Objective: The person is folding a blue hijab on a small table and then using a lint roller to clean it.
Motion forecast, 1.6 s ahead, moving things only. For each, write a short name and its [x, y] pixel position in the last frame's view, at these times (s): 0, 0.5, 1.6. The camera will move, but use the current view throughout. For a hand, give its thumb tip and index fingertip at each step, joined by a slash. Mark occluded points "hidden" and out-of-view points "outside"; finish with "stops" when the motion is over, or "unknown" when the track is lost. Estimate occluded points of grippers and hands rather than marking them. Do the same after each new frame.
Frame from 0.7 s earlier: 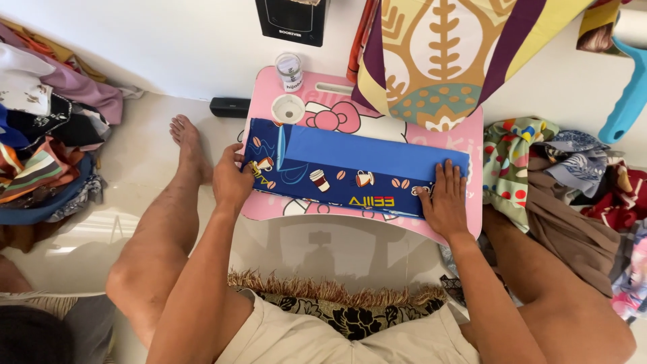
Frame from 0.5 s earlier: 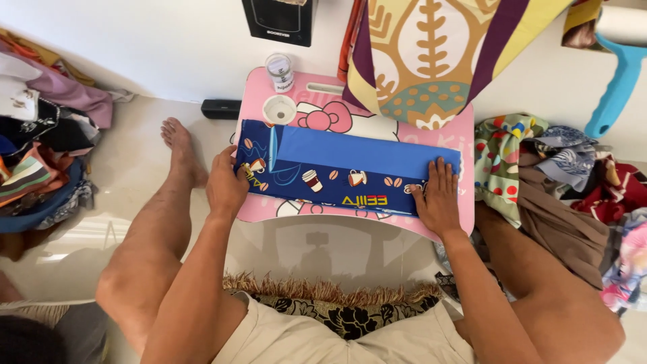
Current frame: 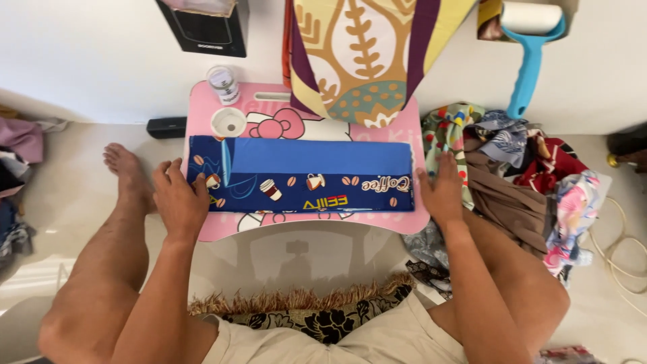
lint roller with blue handle: [532, 47] [532, 47] [278, 191]
left hand: [204, 179]/[183, 160] [328, 239]/[324, 198] [330, 229]/[331, 201]
right hand: [420, 172]/[441, 154] [521, 90]/[567, 69] [289, 196]/[283, 179]

